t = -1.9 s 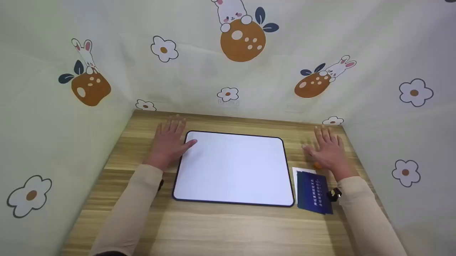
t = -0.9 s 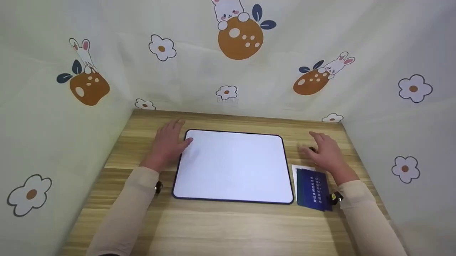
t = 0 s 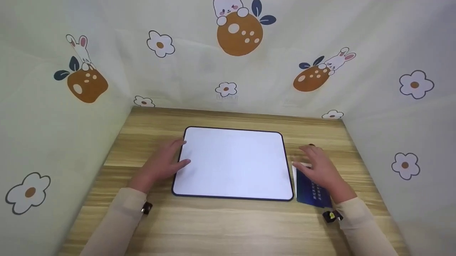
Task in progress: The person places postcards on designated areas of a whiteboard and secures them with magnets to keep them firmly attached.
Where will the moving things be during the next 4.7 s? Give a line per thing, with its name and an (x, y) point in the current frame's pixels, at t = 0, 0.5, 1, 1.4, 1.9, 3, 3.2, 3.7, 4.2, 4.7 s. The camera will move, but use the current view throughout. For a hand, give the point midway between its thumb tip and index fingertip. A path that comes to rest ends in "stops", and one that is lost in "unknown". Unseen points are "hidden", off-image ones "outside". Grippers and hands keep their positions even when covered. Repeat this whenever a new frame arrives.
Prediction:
left hand: (185, 153) (186, 160) (187, 168) (187, 174) stops
right hand: (294, 158) (293, 164) (293, 166) (292, 165) (292, 166) (307, 184) (312, 183) (315, 180) (317, 185) (315, 188)

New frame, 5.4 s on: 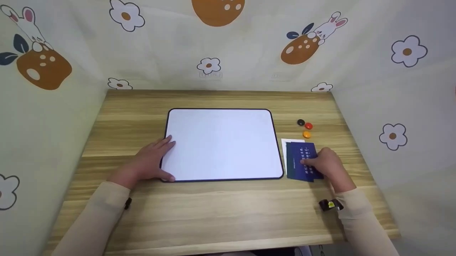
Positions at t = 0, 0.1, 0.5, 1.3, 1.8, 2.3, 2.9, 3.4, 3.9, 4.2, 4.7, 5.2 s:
blue postcard: (306, 161) (305, 161) (306, 161) (306, 160) (306, 160) (306, 158) (308, 155) (299, 150) (289, 145) (282, 143) (272, 141) (263, 141)
right hand: (305, 164) (306, 162) (305, 158) (305, 161) (307, 158) (310, 154) (313, 150) (306, 147) (295, 144) (289, 142) (278, 141) (269, 140)

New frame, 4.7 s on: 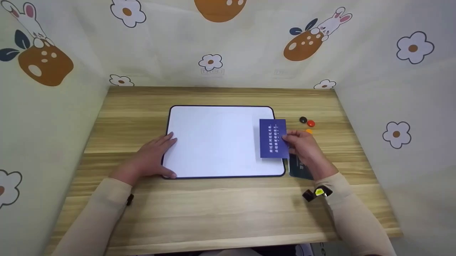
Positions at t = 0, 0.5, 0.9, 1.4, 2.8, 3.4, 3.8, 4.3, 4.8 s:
blue postcard: (274, 139) (265, 139) (260, 138) (260, 140) stops
right hand: (280, 138) (271, 138) (267, 138) (266, 139) (268, 142) (268, 142) (268, 142) (268, 141) (289, 125)

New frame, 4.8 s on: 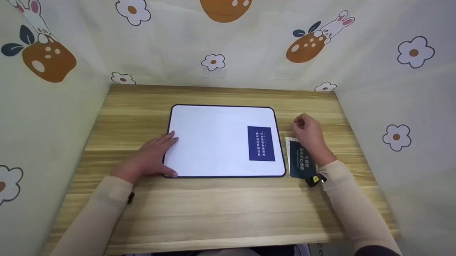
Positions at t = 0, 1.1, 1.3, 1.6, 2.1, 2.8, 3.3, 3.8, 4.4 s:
red round magnet: hidden hidden (313, 122) (313, 122) (313, 122) (313, 122) (311, 121) (305, 118) (296, 118)
right hand: (290, 126) (308, 124) (307, 125) (307, 127) (306, 127) (305, 126) (306, 124) (300, 121) (291, 121)

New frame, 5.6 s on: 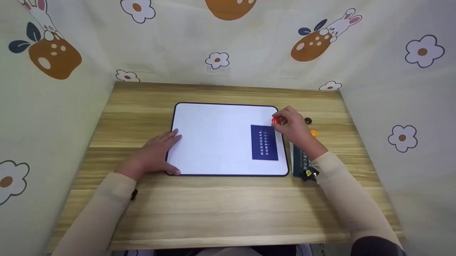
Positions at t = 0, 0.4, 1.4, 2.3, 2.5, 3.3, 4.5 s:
red round magnet: (276, 121) (270, 122) (264, 121) (264, 124) stops
right hand: (270, 123) (264, 124) (259, 124) (258, 127) (258, 128) (258, 128) (281, 129)

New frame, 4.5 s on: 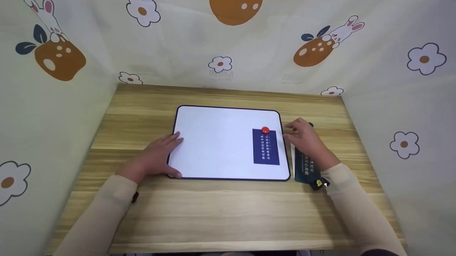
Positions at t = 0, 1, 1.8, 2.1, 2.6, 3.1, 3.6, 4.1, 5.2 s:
right hand: (282, 133) (313, 146) (310, 157) (310, 164) (307, 164) (307, 163) (308, 162) (311, 160) (316, 156)

